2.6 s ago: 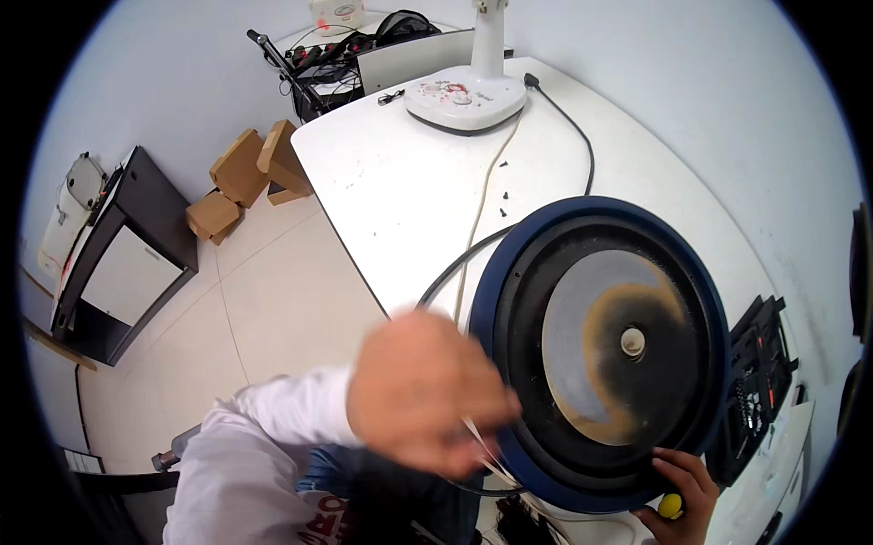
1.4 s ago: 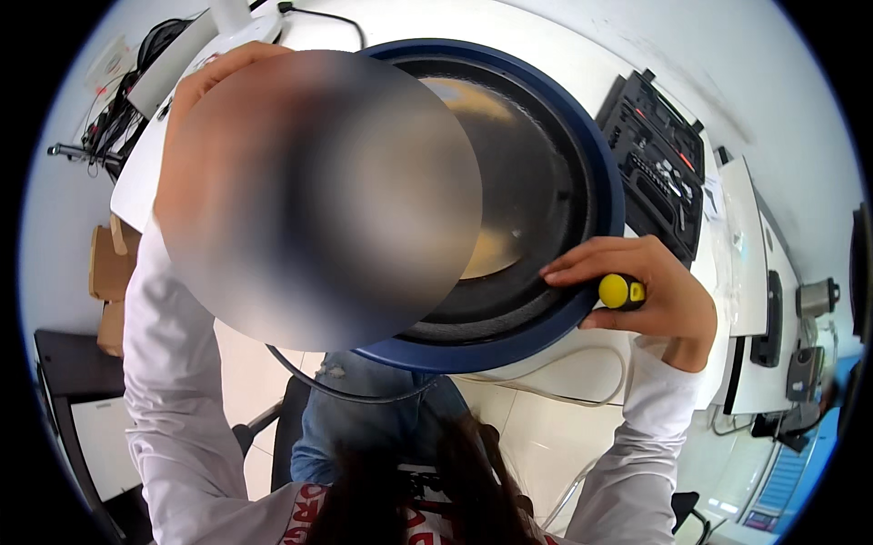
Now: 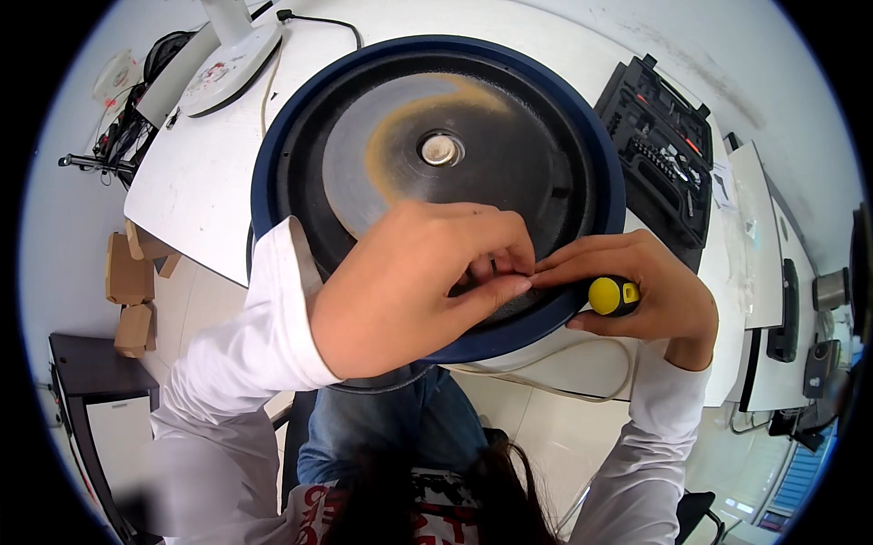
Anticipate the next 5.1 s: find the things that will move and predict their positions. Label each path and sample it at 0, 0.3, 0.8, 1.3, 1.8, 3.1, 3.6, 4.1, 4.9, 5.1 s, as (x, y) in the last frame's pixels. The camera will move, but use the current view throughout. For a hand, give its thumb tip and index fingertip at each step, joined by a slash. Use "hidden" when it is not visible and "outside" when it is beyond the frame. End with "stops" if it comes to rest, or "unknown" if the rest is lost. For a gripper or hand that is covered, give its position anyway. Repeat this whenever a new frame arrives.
black and yellow screwdriver: (611, 296) (613, 293) (623, 299) (720, 263) (660, 243) (671, 253) (703, 266) (713, 254) (701, 218) (724, 217)
small black screw: hidden hidden (513, 299) (512, 304) (513, 307) (514, 307) (512, 306) (509, 298) (516, 281) (558, 269)
left hand: (512, 286)/(517, 269) (514, 295)/(523, 277) (504, 316)/(505, 289) (494, 319)/(500, 294) (496, 314)/(506, 287) (503, 308)/(501, 288) (501, 311)/(501, 286) (496, 305)/(498, 276) (504, 310)/(507, 262) (495, 323)/(506, 285)
right hand: (572, 330)/(542, 285) (575, 328)/(543, 283) (589, 323)/(566, 265) (797, 214)/(784, 233) (747, 190)/(737, 214) (763, 203)/(749, 224) (830, 266)/(786, 187) (823, 288)/(799, 180) (794, 217)/(771, 153) (803, 221)/(783, 159)

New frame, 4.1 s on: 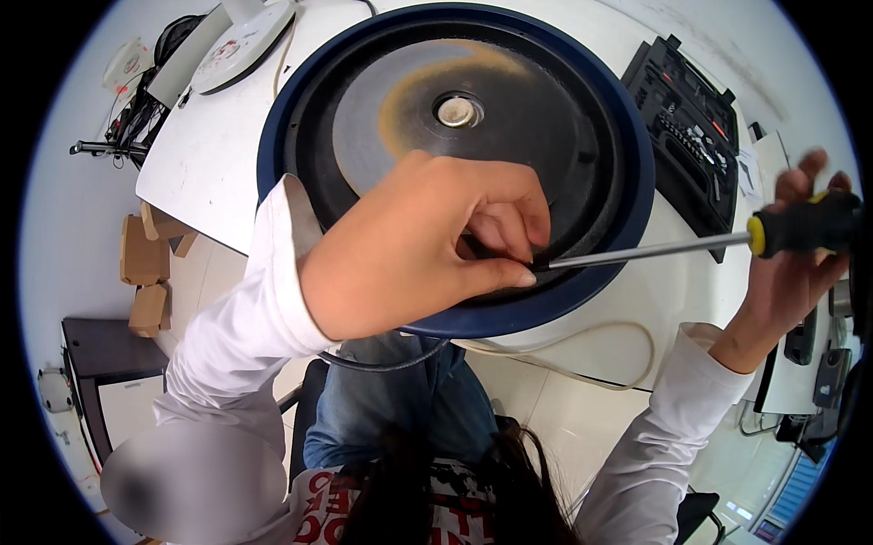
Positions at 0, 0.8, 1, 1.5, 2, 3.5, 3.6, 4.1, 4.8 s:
black and yellow screwdriver: (743, 238) (731, 199) (754, 201) (767, 224) (766, 234) (784, 244) (786, 248) (762, 174) (745, 152)
small black screw: (533, 267) (540, 256) (583, 246) (604, 293) (583, 294) (581, 284) (577, 276) (555, 269) (514, 299)
left hand: (518, 277)/(521, 244) (527, 282)/(531, 229) (517, 296)/(530, 255) (463, 328)/(507, 282) (466, 329)/(510, 283) (471, 326)/(517, 281) (471, 328)/(519, 283) (483, 332)/(532, 276) (487, 322)/(531, 272)
right hand: (850, 284)/(827, 168) (823, 206)/(799, 138) (831, 211)/(810, 146) (836, 223)/(813, 151) (846, 236)/(826, 155) unknown

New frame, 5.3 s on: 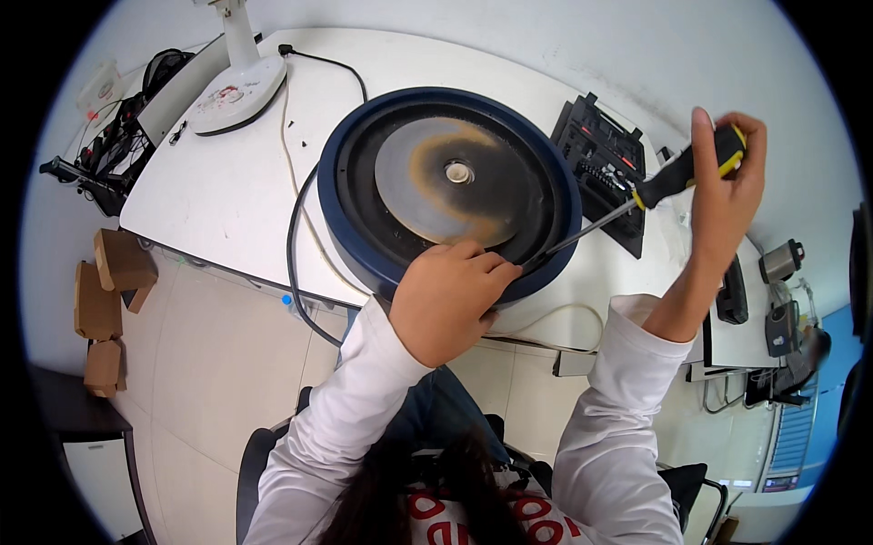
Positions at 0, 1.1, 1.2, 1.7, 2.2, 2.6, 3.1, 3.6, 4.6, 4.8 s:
black and yellow screwdriver: (641, 198) (626, 175) (637, 182) (653, 160) (657, 193) (649, 172) (638, 187) (647, 167) (668, 200) (662, 178)
left hand: (487, 312)/(515, 271) (652, 196)/(635, 209) (652, 216)/(628, 220) (634, 195)/(632, 154) (672, 252)/(653, 233) (664, 203)/(647, 200) (649, 208)/(626, 210) (653, 208)/(632, 209) (665, 234)/(647, 223) (678, 208)/(661, 210)
right hand: (693, 114)/(717, 126) (685, 93)/(673, 70) (723, 82)/(700, 86) (709, 53)/(677, 86) (773, 129)/(735, 149) (725, 75)/(685, 80) (732, 87)/(672, 43) (703, 159)/(678, 56) (684, 138)/(717, 140) (701, 140)/(707, 84)

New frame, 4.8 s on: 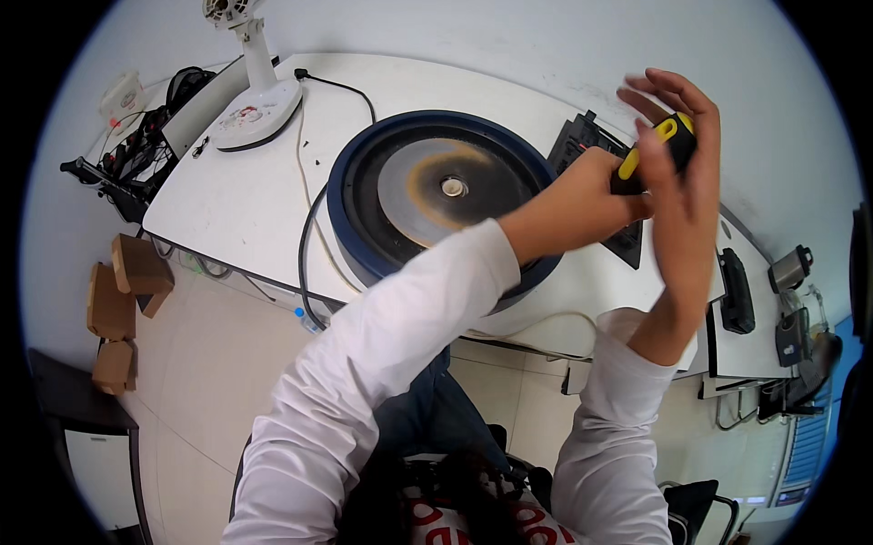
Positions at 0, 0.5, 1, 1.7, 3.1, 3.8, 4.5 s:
black and yellow screwdriver: (628, 177) (639, 204) (626, 211) (603, 203) (629, 197) (662, 206) (611, 243)
left hand: (652, 206)/(637, 211) (653, 236)/(651, 203) (645, 247)/(624, 229) (634, 247)/(620, 233) (647, 248)/(615, 233) (668, 238)/(656, 230) (477, 177)/(450, 150)
right hand: (647, 133)/(659, 82) (648, 141)/(675, 149) (667, 172)/(669, 152) (647, 174)/(668, 124) (668, 197)/(661, 128) (684, 187)/(692, 147) (679, 227)/(696, 175)

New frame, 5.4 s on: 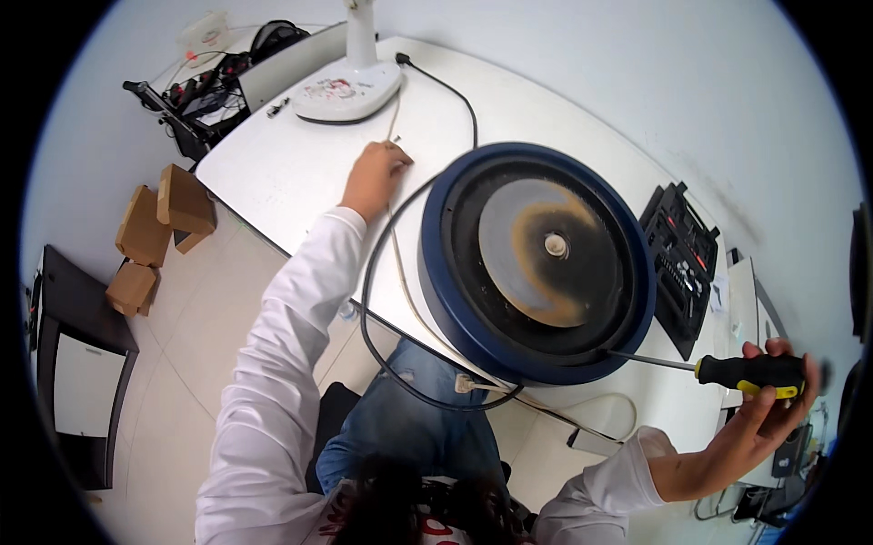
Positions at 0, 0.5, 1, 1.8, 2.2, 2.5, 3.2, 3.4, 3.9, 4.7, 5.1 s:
black and yellow screwdriver: (707, 369) (687, 396) (749, 385) (623, 238) (623, 233) (618, 239) (627, 215) (627, 203) (635, 226) (614, 370) (605, 399)
left hand: (401, 168)/(407, 162) (400, 161)/(402, 156) (399, 154)/(395, 151) (406, 159)/(400, 156) (407, 162)/(402, 158) (407, 161)/(402, 158) (408, 163)/(403, 160) (409, 164)/(402, 160) (409, 162)/(402, 156) (389, 333)/(381, 304) (417, 380)/(400, 350)
right hand: (769, 389)/(801, 350) (732, 435)/(799, 410) unknown

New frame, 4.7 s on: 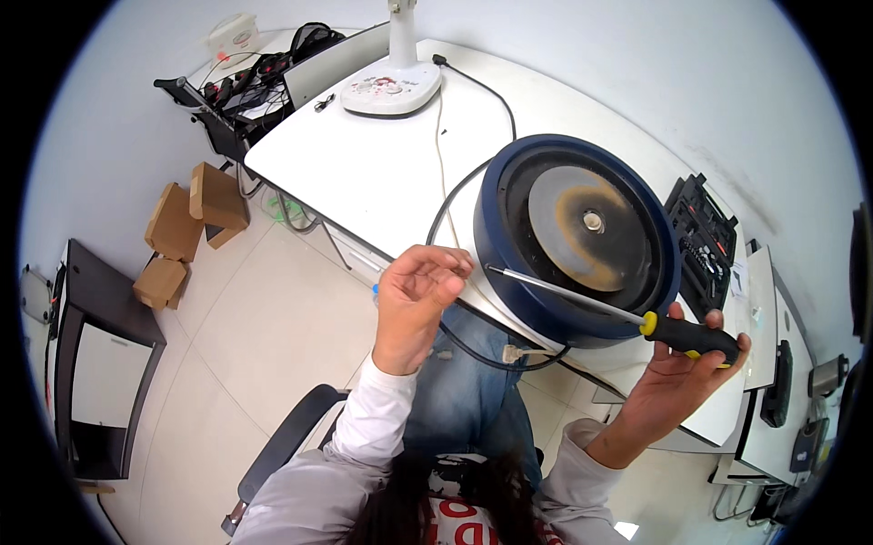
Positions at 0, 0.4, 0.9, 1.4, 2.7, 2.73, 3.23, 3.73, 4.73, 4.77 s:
black and yellow screwdriver: (649, 324) (643, 353) (641, 363) (619, 368) (670, 228) (671, 221) (644, 168) (628, 160) (527, 88) (526, 86)
small black screw: hidden (473, 309) (484, 335) (462, 323) (549, 184) (550, 184) (514, 193) (511, 195) (500, 150) (501, 149)
left hand: (461, 283)/(451, 262) (486, 324)/(470, 301) (488, 351)/(468, 331) (462, 330)/(459, 316) (530, 250)/(506, 219) (530, 254)/(506, 220) (492, 245)/(497, 232) (497, 243)/(494, 236) (484, 288)/(500, 234) (483, 292)/(499, 236)
right hand: (724, 361)/(740, 332) (710, 387)/(731, 350) (716, 389)/(737, 344) (705, 390)/(687, 369) (743, 258)/(733, 241) (745, 248)/(734, 231) (719, 132)/(703, 119) (695, 106)/(677, 99) (540, 14)/outside (533, 9)/outside

